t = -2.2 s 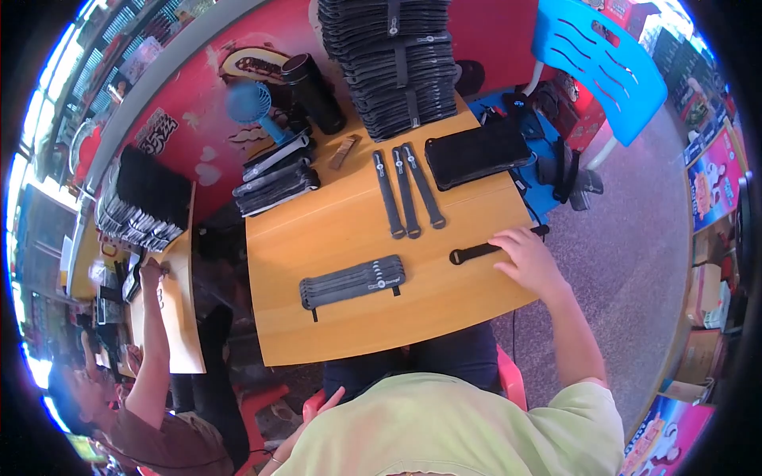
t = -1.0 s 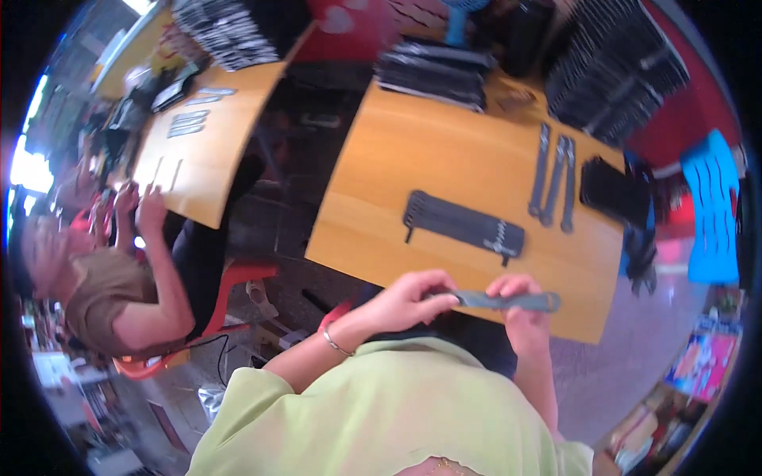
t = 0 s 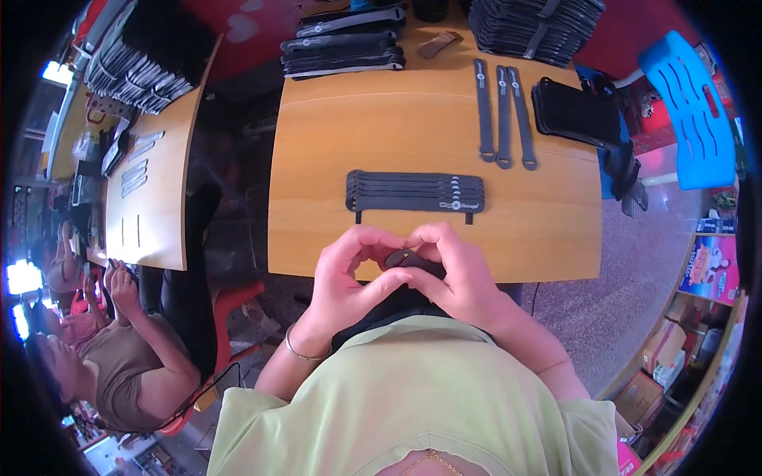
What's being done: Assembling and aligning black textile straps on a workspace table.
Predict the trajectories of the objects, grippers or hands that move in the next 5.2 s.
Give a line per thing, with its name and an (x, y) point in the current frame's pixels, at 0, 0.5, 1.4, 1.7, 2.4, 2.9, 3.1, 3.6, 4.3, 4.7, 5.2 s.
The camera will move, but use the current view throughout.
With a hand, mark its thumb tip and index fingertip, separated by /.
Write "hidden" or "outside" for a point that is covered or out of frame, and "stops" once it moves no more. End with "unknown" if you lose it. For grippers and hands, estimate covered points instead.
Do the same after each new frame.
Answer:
dark gray strap with white logo: (414, 262) (423, 248) (415, 215) stops
left hand: (412, 277)/(401, 240) (357, 240)/(356, 230) (350, 211)/(348, 205) stops
right hand: (404, 270)/(415, 237) (472, 252)/(471, 240) (486, 217)/(489, 209) (484, 215)/(490, 210) stops

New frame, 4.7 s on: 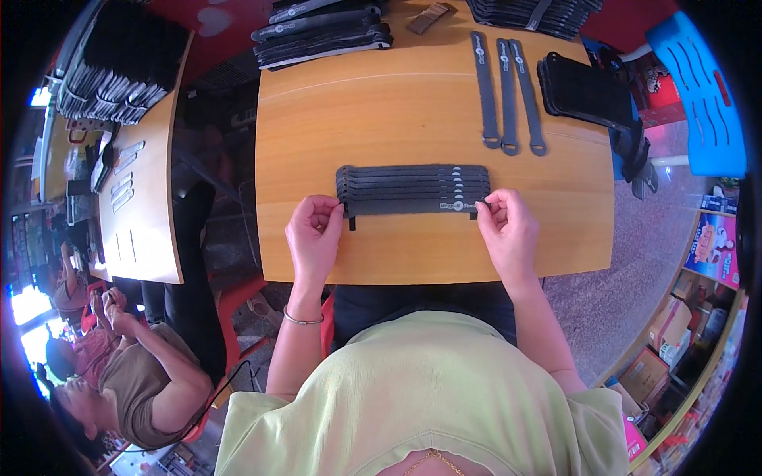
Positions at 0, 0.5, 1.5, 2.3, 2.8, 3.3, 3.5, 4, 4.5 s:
dark gray strap with white logo: (486, 90) (486, 90) (486, 90) (464, 80) (486, 159) (442, 234) (426, 233) (411, 232) (411, 226)
left hand: (342, 205)/(339, 203) (343, 204)/(339, 201) (403, 250)/(395, 198) unknown
right hand: (483, 202)/(495, 199) (484, 201)/(496, 201) (483, 204)/(483, 199) (470, 97)/(476, 80) (495, 157)/(496, 149) (499, 213)/(500, 201) (497, 213)/(496, 201) (495, 220)/(487, 208) (494, 218)/(492, 209)

